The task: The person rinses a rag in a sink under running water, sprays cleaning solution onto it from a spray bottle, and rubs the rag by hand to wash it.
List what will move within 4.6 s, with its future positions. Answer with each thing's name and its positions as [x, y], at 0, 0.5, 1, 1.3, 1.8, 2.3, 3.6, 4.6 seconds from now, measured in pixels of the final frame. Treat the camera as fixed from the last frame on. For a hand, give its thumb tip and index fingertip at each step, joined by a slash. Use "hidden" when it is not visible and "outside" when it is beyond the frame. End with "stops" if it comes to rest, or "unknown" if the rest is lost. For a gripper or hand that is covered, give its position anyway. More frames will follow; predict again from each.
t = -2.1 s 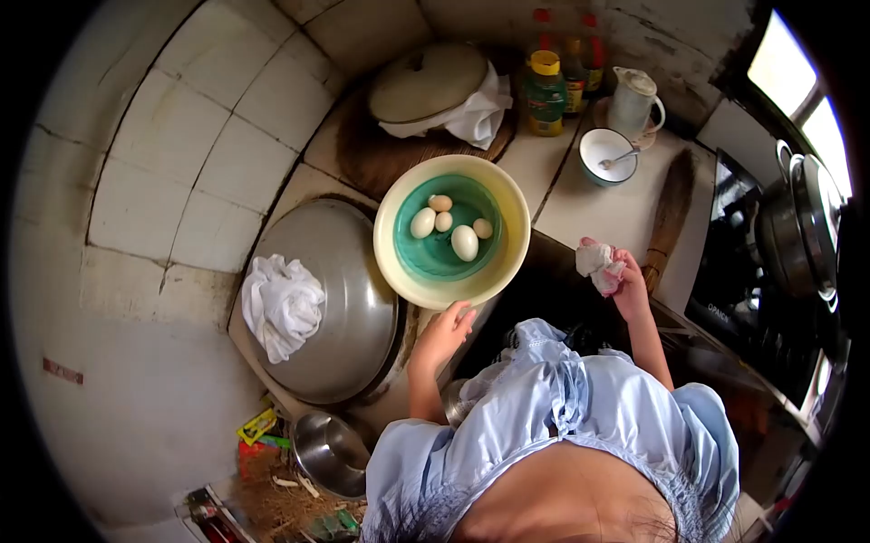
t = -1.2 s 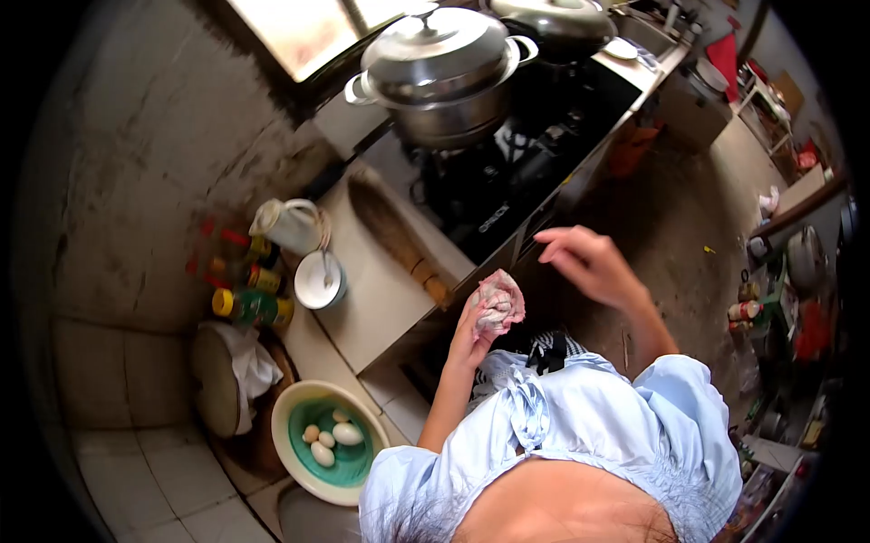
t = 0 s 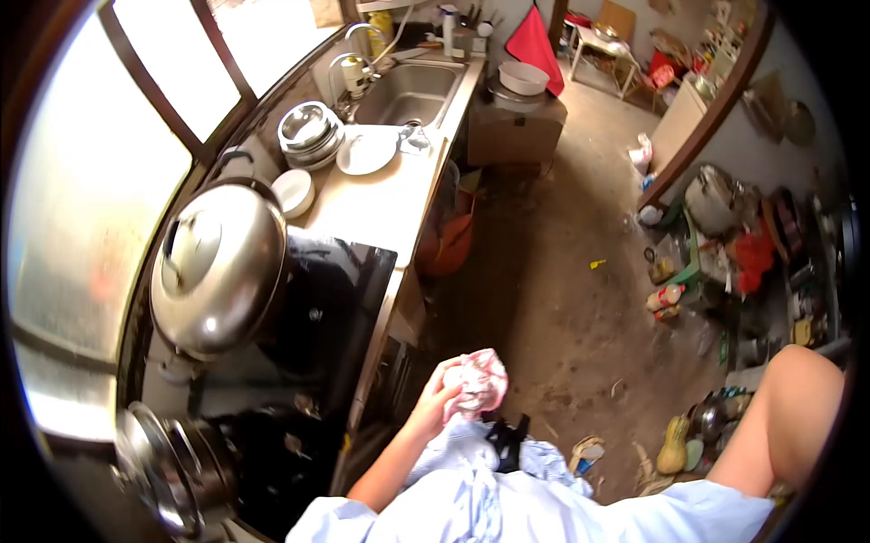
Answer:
pink and white rag: [476, 381] [562, 284] [534, 171] [518, 125] [448, 103] [405, 104] [383, 76] [387, 125]
left hand: [462, 382]/[465, 358] [553, 275]/[554, 267] unknown
right hand: [569, 378]/[552, 355] [680, 241]/[663, 224] unknown

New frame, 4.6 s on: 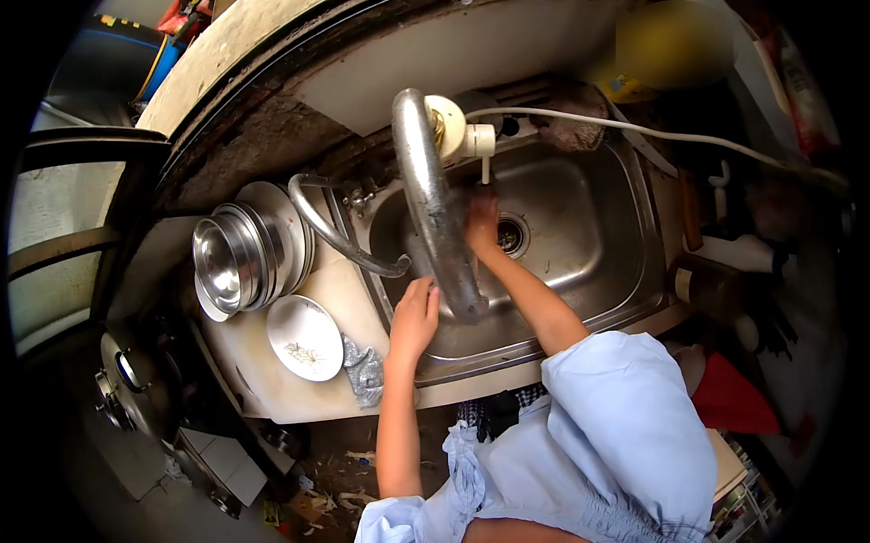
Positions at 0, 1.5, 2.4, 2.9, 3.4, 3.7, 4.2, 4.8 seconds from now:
pink and white rag: [483, 204] [525, 246] [452, 243] [483, 244] [484, 235] [480, 239] [486, 300] [475, 217]
left hand: [435, 288]/[432, 275] [490, 268]/[487, 261] [435, 241]/[436, 232] [498, 245]/[479, 213] [493, 220]/[487, 227] [448, 268]/[439, 262] [441, 293]/[444, 289] [460, 310]/[462, 304]
right hand: [465, 212]/[472, 194] [531, 242]/[528, 221] [458, 230]/[443, 226] [488, 222]/[471, 222] [488, 213]/[470, 222] [474, 220]/[474, 215] [487, 303]/[481, 293] [467, 228]/[467, 206]

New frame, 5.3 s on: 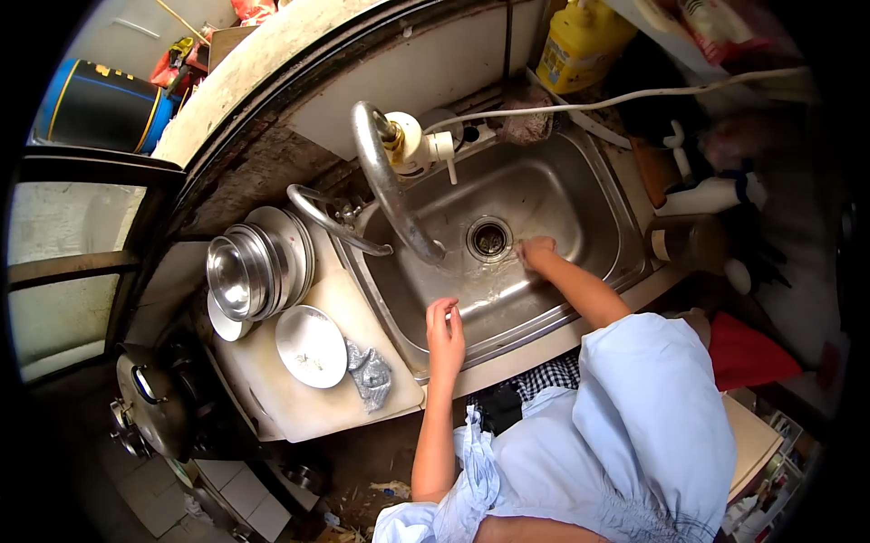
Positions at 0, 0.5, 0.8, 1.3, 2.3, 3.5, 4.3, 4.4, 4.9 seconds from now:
pink and white rag: [525, 251] [403, 266] [439, 235] [446, 225] [468, 226] [473, 205] [414, 244] [407, 241] [436, 242]
left hand: [454, 307]/[454, 300] [391, 276]/[417, 249] [422, 218]/[445, 200] [427, 215]/[441, 197] [459, 236]/[482, 220] [449, 177]/[452, 165] [445, 236]/[436, 218] [440, 239]/[431, 222] [434, 240]/[421, 224]
right hand: [533, 265]/[527, 257] [399, 273]/[406, 247] [449, 241]/[457, 234] [461, 243]/[475, 227] [463, 227]/[484, 211] [480, 234]/[515, 214] [416, 242]/[422, 240] [404, 244]/[411, 238] [484, 224]/[472, 226]

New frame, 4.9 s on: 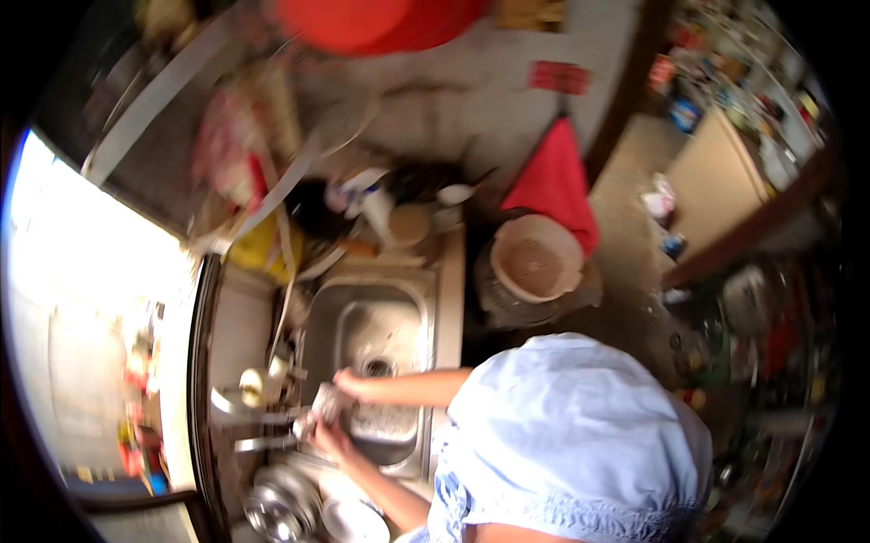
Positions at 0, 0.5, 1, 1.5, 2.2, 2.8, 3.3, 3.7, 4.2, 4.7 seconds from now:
pink and white rag: [322, 409] [335, 414] [327, 395] [331, 412] hidden hidden [304, 390] [337, 410] [318, 395] [313, 388]
left hand: [315, 409]/[307, 409] [308, 416]/[309, 414] [323, 382]/[323, 385] [303, 404]/[316, 406] [322, 390]/[314, 383] [313, 419]/[329, 407] [295, 383]/[301, 383] [318, 411]/[319, 405] [318, 392]/[311, 396] [316, 391]/[311, 394]
right hand: [329, 377]/[333, 382] [323, 394]/[306, 403] [325, 385]/[326, 400] [313, 397]/[323, 408] [320, 389]/[315, 402] [312, 415]/[318, 409] [282, 370]/[282, 359] [306, 418]/[306, 411] [278, 363]/[294, 374] [289, 359]/[302, 379]

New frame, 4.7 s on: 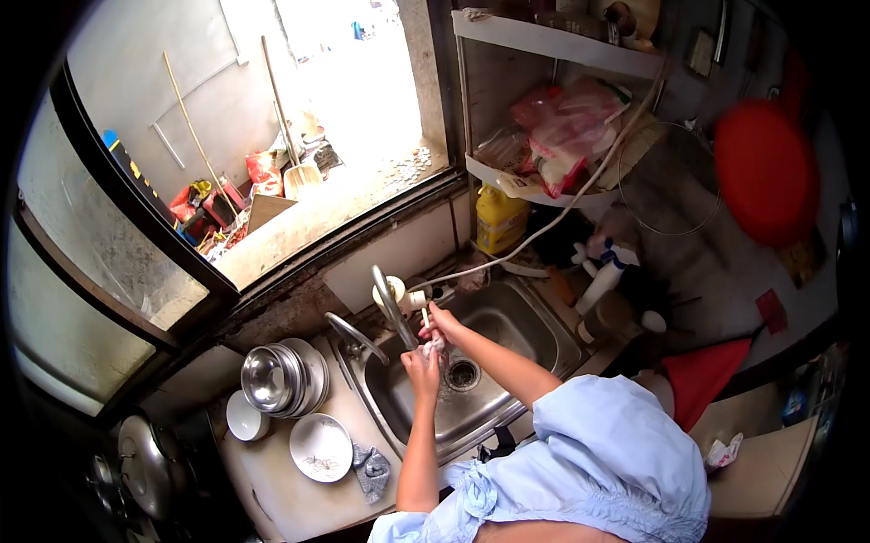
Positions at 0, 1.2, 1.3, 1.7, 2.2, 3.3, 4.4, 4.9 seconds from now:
pink and white rag: [432, 343] hidden hidden hidden [479, 389] [477, 413] [443, 444] [338, 506]
left hand: [433, 348]/[424, 346] [491, 365]/[488, 366] [490, 364]/[487, 365] [481, 363]/[483, 370] [480, 375]/[469, 372] [457, 374]/[472, 399] [436, 438]/[443, 441] [336, 499]/[335, 498]
right hand: [432, 305]/[420, 327] [484, 358]/[472, 364] [483, 359]/[471, 366] [483, 361]/[485, 368] [481, 360]/[467, 372] [466, 374]/[469, 378] [496, 391]/[499, 386] [491, 402]/[493, 397]

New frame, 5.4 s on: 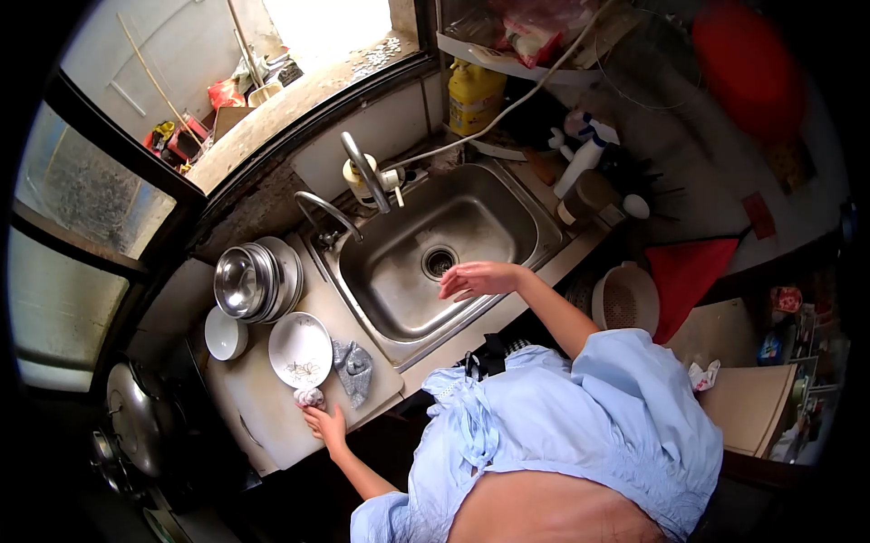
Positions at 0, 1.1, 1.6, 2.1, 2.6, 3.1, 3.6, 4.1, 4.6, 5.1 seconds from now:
white spray bottle with blue nozzle: [580, 164] [580, 164] [580, 164] [580, 164] [575, 159] [566, 151] [558, 147] [528, 144] [486, 155] [541, 138]
left hand: [333, 408]/[297, 405] [97, 397]/[81, 355] unknown

